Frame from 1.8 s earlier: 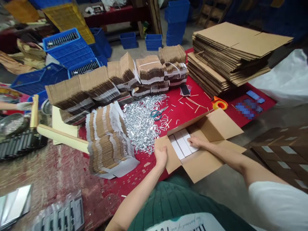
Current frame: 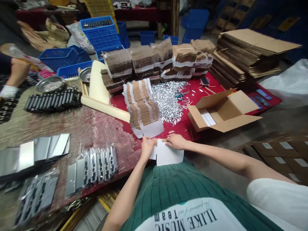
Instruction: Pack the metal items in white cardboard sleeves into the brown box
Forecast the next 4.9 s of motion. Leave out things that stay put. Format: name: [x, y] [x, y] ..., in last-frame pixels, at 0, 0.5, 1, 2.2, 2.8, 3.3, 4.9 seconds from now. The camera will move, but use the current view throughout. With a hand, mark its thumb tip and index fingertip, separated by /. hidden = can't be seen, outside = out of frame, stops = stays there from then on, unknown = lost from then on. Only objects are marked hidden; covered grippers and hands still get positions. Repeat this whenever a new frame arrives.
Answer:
white cardboard sleeve box: [168, 153] [166, 152] [161, 158] [154, 140] [165, 136] [160, 147] [208, 112]
metal hinge in plastic bag: hidden hidden hidden hidden [123, 148] [162, 145] hidden
left hand: [151, 142]/[149, 139] [162, 139]/[163, 139] [157, 162]/[157, 152] [152, 151]/[154, 148] [124, 158]/[118, 150] [155, 150]/[158, 145] [138, 127]/[133, 128]
right hand: [165, 145]/[167, 143] [168, 144]/[170, 146] [166, 146]/[167, 151] [176, 127]/[177, 129] [175, 137]/[175, 138] [168, 145]/[168, 143] [204, 112]/[205, 114]

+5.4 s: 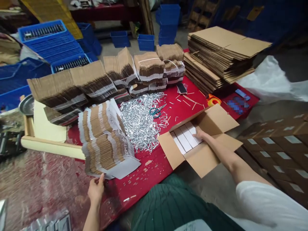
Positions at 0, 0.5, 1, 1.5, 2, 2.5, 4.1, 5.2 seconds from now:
white cardboard sleeve box: [121, 169] [123, 180] outside outside [143, 228] [132, 191] [124, 202] [129, 199]
left hand: [103, 175]/[101, 180] [103, 192]/[99, 195] outside outside/[125, 229] outside/[136, 228] [133, 199]/[135, 197] [113, 206]/[115, 197] [126, 207]/[123, 192]
right hand: [191, 134]/[194, 130] [141, 179]/[138, 171] outside [131, 227]/[138, 229] outside/[151, 223] [152, 156]/[152, 154] [138, 182]/[139, 179] [131, 205]/[127, 194]

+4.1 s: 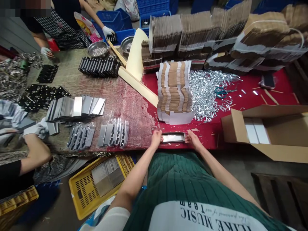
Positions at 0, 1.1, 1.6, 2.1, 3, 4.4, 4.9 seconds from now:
white cardboard sleeve box: [173, 137] [176, 139] [294, 120] [261, 130] [261, 131] [271, 133] [271, 133]
white cardboard sleeve box: hidden [179, 119] [177, 116] [177, 115] [178, 117] [182, 158] [183, 162]
left hand: [164, 135]/[164, 132] [169, 142]/[169, 133] [166, 112]/[159, 111] [167, 110]/[162, 113] [168, 112]/[162, 113] unknown
right hand: [188, 132]/[184, 132] [175, 143]/[172, 136] [287, 120]/[298, 123] [263, 125]/[276, 125] [272, 128]/[271, 128] [176, 152]/[178, 158] [189, 155]/[193, 159]

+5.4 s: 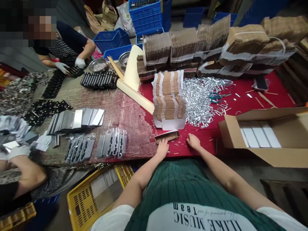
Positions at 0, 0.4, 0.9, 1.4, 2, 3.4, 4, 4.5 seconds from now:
white cardboard sleeve box: [167, 136] [167, 137] [182, 144] [173, 142] [171, 148] [241, 128] [246, 133] [244, 136]
white cardboard sleeve box: hidden hidden hidden hidden [172, 124] [167, 122] [164, 126] [183, 153]
metal hinge in plastic bag: [124, 144] [120, 142] [135, 144] [175, 146] hidden hidden hidden hidden
left hand: [168, 147]/[168, 147] [125, 145]/[120, 140] [134, 148]/[135, 144] [179, 150]/[185, 145] [165, 149]/[165, 141] [161, 117]/[152, 120] [156, 123]/[150, 124] [167, 146]/[164, 142]
right hand: [188, 138]/[189, 138] [178, 136]/[180, 136] [192, 147]/[191, 149] unknown

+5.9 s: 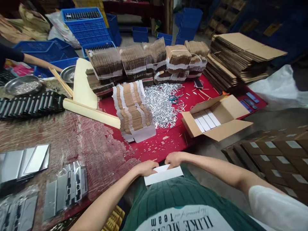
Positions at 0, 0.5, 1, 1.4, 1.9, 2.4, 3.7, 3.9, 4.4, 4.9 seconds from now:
white cardboard sleeve box: [164, 174] [157, 143] [159, 143] [158, 143] [165, 142] [157, 151] [156, 157] [168, 145] [201, 124] [205, 124]
white cardboard sleeve box: hidden hidden hidden hidden hidden hidden [144, 133] [144, 133] [148, 130] [162, 141]
metal hinge in plastic bag: hidden hidden hidden hidden [140, 160] [164, 154] hidden hidden hidden hidden
bunch of bagged metal hinges: [65, 191] [65, 191] [61, 196] [99, 175] [115, 163] stops
left hand: [157, 175]/[158, 172] [155, 157]/[158, 153] [49, 200]/[38, 211] [96, 175]/[82, 181] [139, 169]/[144, 160] [159, 161]/[164, 154] [154, 161]/[152, 151] [136, 140]/[131, 136] [132, 132]/[128, 136] [143, 143]/[140, 140]
right hand: [169, 172]/[172, 168] [166, 128]/[168, 126] [167, 128]/[170, 131] [161, 139]/[164, 137] [174, 142]/[175, 142] [167, 150]/[166, 148] [160, 161]/[156, 153] [170, 147]/[169, 143] [195, 122]/[200, 122] [164, 140]/[160, 134]

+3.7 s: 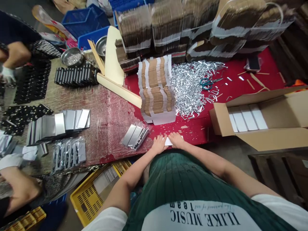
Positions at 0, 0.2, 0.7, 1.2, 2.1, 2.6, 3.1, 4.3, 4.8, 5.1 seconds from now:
white cardboard sleeve box: [169, 141] [185, 135] [234, 119] [239, 120] stops
white cardboard sleeve box: [163, 118] [163, 118] [166, 114] [180, 131] [178, 164] [175, 162] [176, 150] [165, 141] [168, 139] [169, 139]
metal hinge in plastic bag: [141, 139] [141, 139] [141, 139] [141, 139] [141, 139] [141, 139] [141, 139] [183, 145] hidden hidden
left hand: [167, 145]/[166, 135] [153, 122]/[148, 117] [150, 113]/[145, 116] [159, 127]/[156, 123] [164, 152]/[164, 149] [170, 156]/[172, 149] [169, 147]/[168, 144] [169, 148]/[174, 140] [162, 139]/[160, 136] [166, 145]/[164, 133]
right hand: [172, 146]/[170, 138] [187, 138]/[186, 133] [226, 116]/[233, 117] [182, 129]/[179, 122] [166, 158]/[172, 164] [185, 151]/[186, 157] [182, 128]/[184, 129] unknown

